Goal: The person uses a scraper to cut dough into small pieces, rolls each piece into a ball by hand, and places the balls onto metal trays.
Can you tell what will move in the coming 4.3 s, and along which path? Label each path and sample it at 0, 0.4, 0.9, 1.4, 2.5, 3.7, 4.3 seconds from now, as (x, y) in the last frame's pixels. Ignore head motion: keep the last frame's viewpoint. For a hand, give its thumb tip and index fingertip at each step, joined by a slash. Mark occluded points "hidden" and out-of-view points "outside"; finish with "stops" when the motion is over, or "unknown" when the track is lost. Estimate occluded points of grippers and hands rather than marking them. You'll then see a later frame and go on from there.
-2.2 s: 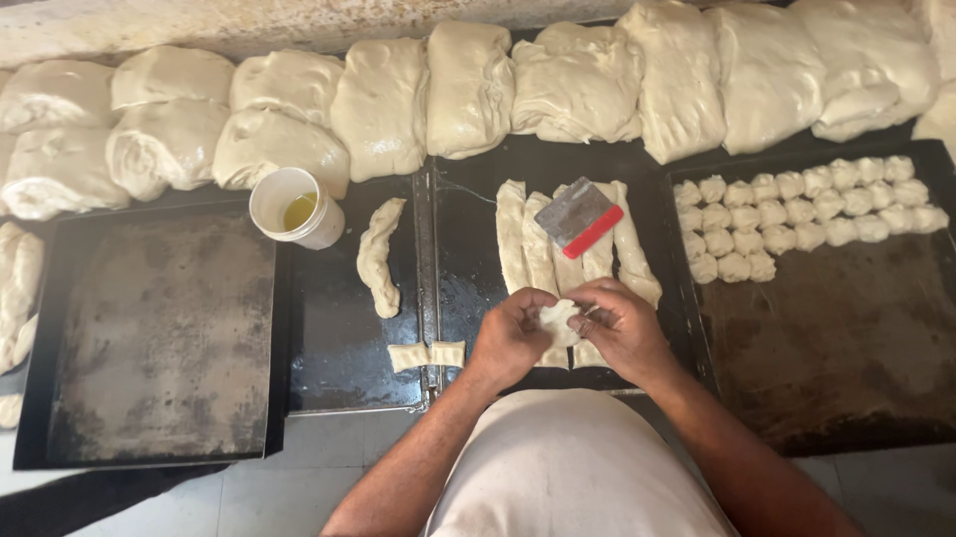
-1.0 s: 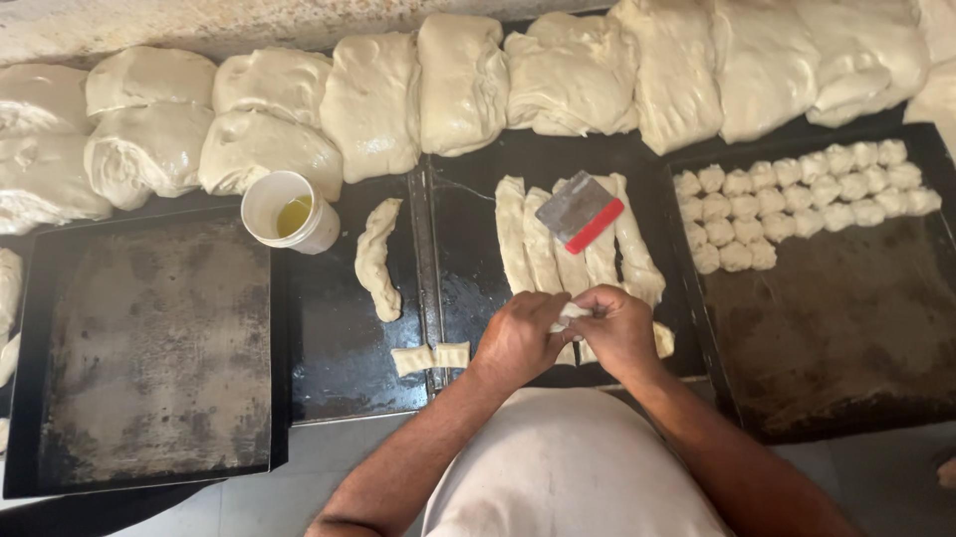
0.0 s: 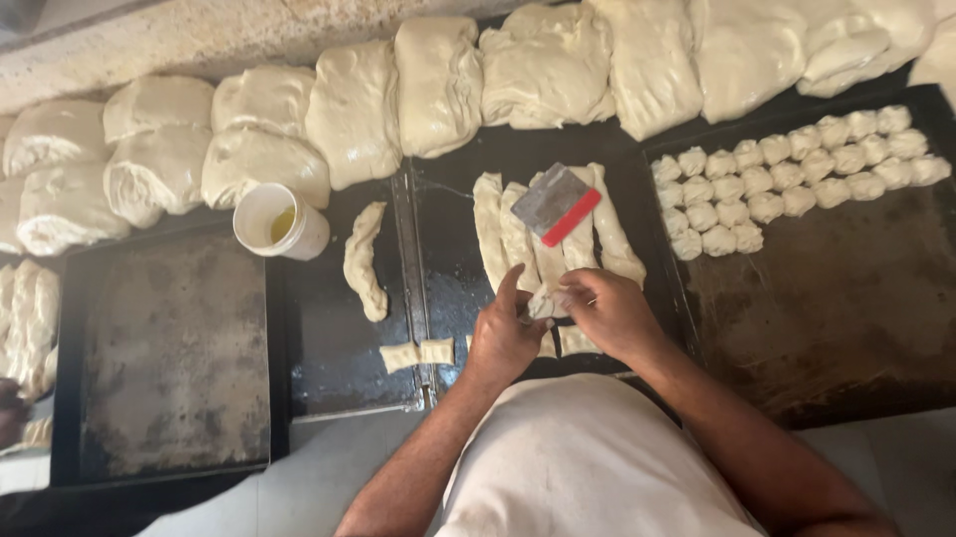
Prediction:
small dough piece: (547, 303) (511, 305) (533, 316) (630, 279) (790, 229) (769, 234) (769, 234)
small dough piece: (399, 357) (399, 357) (399, 357) (377, 349) (364, 374) (518, 322) (535, 307)
left hand: (550, 323)/(519, 267) (525, 305)/(522, 284) (524, 325)/(544, 311) (385, 350)/(370, 331) (350, 365)/(351, 366) (520, 315)/(522, 296) (527, 307)/(535, 292)
right hand: (560, 294)/(561, 281) (522, 317)/(520, 299) (540, 322)/(534, 291) (627, 289)/(637, 266) (807, 221)/(812, 219) (526, 337)/(525, 324) (538, 329)/(533, 314)

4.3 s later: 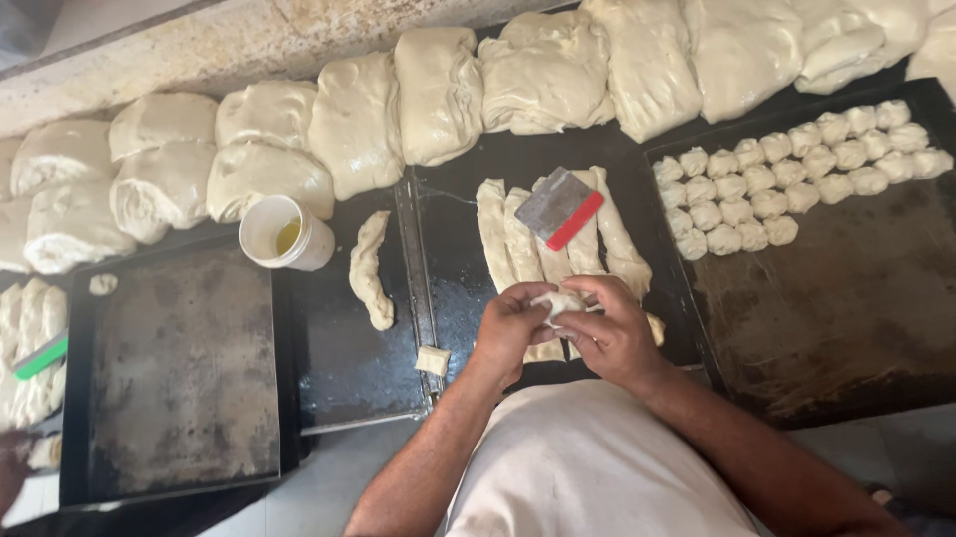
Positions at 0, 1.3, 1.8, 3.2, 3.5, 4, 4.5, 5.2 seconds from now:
small dough piece: (560, 306) (549, 314) (545, 309) (800, 227) stops
small dough piece: (433, 361) (433, 361) (433, 361) (432, 359) (438, 352) (422, 331) (546, 322) (534, 329)
left hand: (547, 306)/(554, 291) (554, 315)/(551, 303) (540, 307)/(544, 294) (426, 344)/(413, 335) (450, 362)/(431, 347) (435, 339)/(416, 317) (532, 327)/(525, 317) (528, 328)/(538, 308)
right hand: (562, 328)/(559, 312) (575, 329)/(565, 308) (547, 339)/(544, 317) (883, 244)/(862, 247) (678, 283)/(683, 280) (581, 289)/(576, 268) (574, 321)/(563, 306) (535, 345)/(536, 330)

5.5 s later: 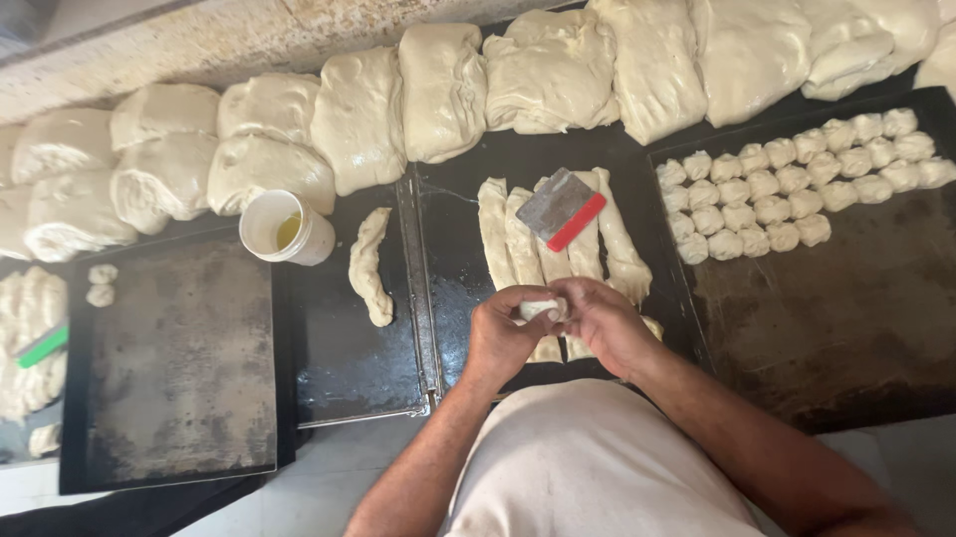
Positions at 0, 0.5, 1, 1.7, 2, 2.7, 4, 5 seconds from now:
small dough piece: (542, 310) (565, 313) (552, 306) (907, 195) (843, 221) stops
small dough piece: (491, 343) (491, 343) (491, 343) (491, 343) (488, 346) (483, 321) (531, 314) (576, 311)
left hand: (556, 314)/(550, 295) (563, 318)/(565, 296) (519, 316)/(530, 298) (480, 332)/(483, 324) (472, 339)/(456, 325) (480, 329)/(472, 299) (531, 329)/(515, 291) (585, 341)/(567, 283)
right hand: (567, 302)/(553, 291) (579, 344)/(579, 317) (562, 314)/(563, 290) (925, 196)/(924, 198) (949, 234)/(920, 243) (604, 295)/(599, 263) (540, 315)/(536, 301) (577, 312)/(578, 296)

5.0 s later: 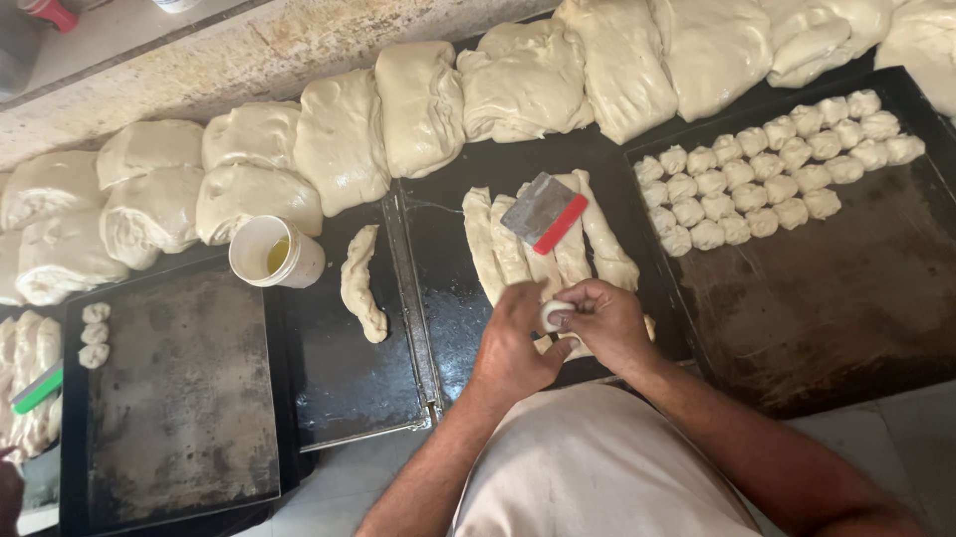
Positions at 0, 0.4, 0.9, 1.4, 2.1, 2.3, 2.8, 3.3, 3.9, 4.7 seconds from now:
small dough piece: (556, 315) (542, 338) (545, 318) (542, 321) (553, 312) (555, 312) (717, 238) (825, 209) stops
small dough piece: (529, 353) (529, 353) (529, 353) (529, 353) (529, 353) (529, 353) (529, 353) (529, 353) (522, 360) (512, 344)
left hand: (565, 344)/(543, 288) (530, 335)/(529, 321) (558, 347)/(537, 288) (545, 322)/(543, 305) (545, 317)/(549, 295) (548, 317)/(548, 297) (503, 327)/(509, 312) (488, 339)/(490, 328) (520, 364)/(514, 358) (507, 349)/(500, 325)
right hand: (558, 316)/(558, 299) (548, 367)/(554, 362) (601, 302)/(603, 281) (555, 347)/(551, 325) (559, 348)/(563, 316) (564, 333)/(572, 313) (736, 244)/(750, 222) (892, 179)/(876, 200) (643, 287)/(646, 287) (608, 304)/(604, 306)

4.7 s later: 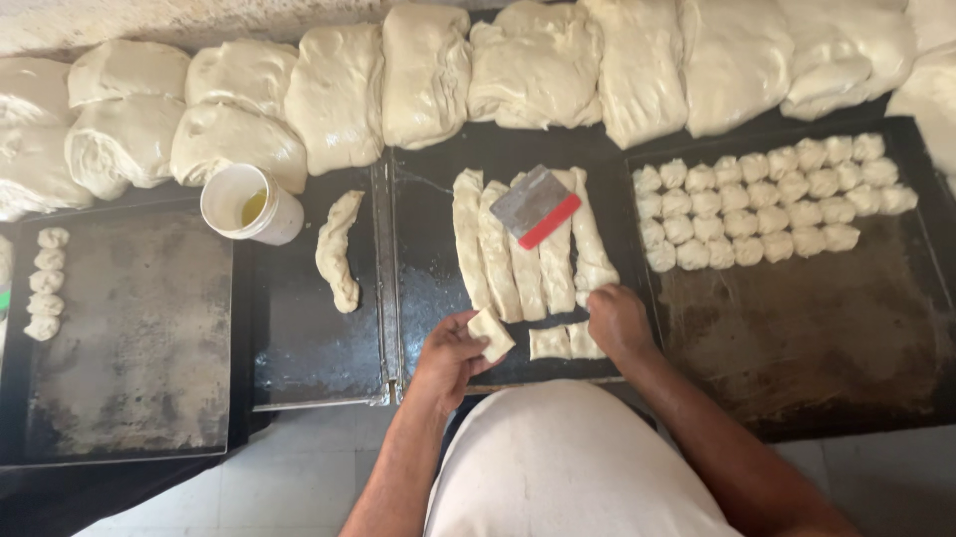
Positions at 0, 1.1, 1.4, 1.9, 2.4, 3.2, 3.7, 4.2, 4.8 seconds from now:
small dough piece: (490, 334) (511, 323) (515, 324) (518, 321) (532, 326) (505, 313) (514, 327) (527, 328) (529, 306)
left hand: (485, 338)/(482, 313) (521, 338)/(514, 316) (511, 322)/(510, 301) (525, 327)/(522, 306) (514, 341)/(518, 313) (500, 321)/(498, 308) (511, 347)/(504, 305) (529, 335)/(530, 314) (516, 314)/(526, 292)
right hand: (596, 305)/(593, 306) (523, 313)/(525, 302) (539, 355)/(529, 332) (539, 325)/(532, 306) (523, 331)/(535, 318) (563, 297)/(570, 276) (521, 311)/(525, 312) (532, 324)/(538, 311) (532, 324)/(529, 313)

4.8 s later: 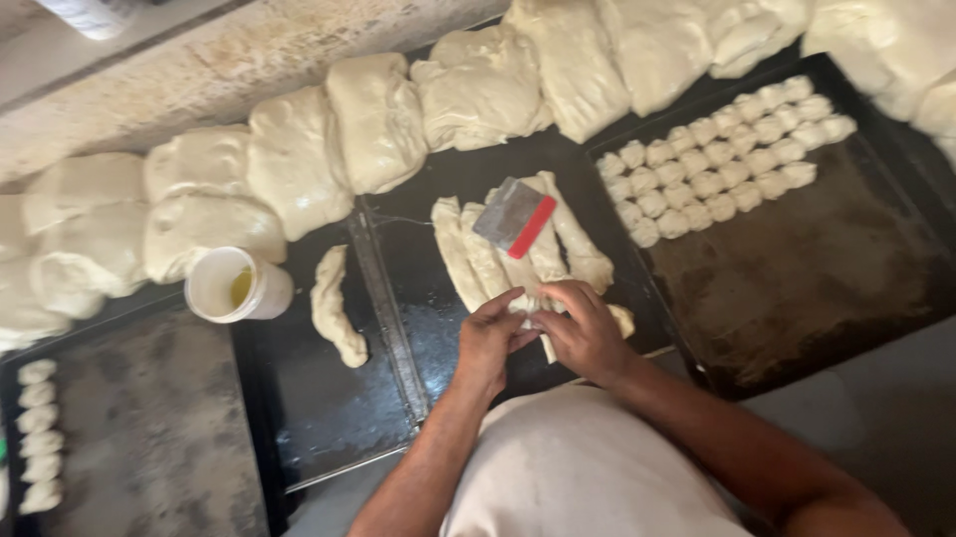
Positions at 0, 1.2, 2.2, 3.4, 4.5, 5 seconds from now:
small dough piece: (530, 304) (851, 150) stops
small dough piece: (550, 349) (550, 349) (544, 318) (557, 316) (567, 307) (571, 317)
left hand: (520, 316)/(524, 293) (499, 319)/(502, 312) (537, 326)/(533, 311) (547, 322)/(554, 303) (574, 327)/(562, 289) (570, 313)/(563, 291)
right hand: (539, 320)/(534, 310) (893, 131)/(894, 137) (558, 308)/(552, 292) (560, 315)/(567, 283) (628, 259)/(625, 255) (584, 318)/(582, 306)

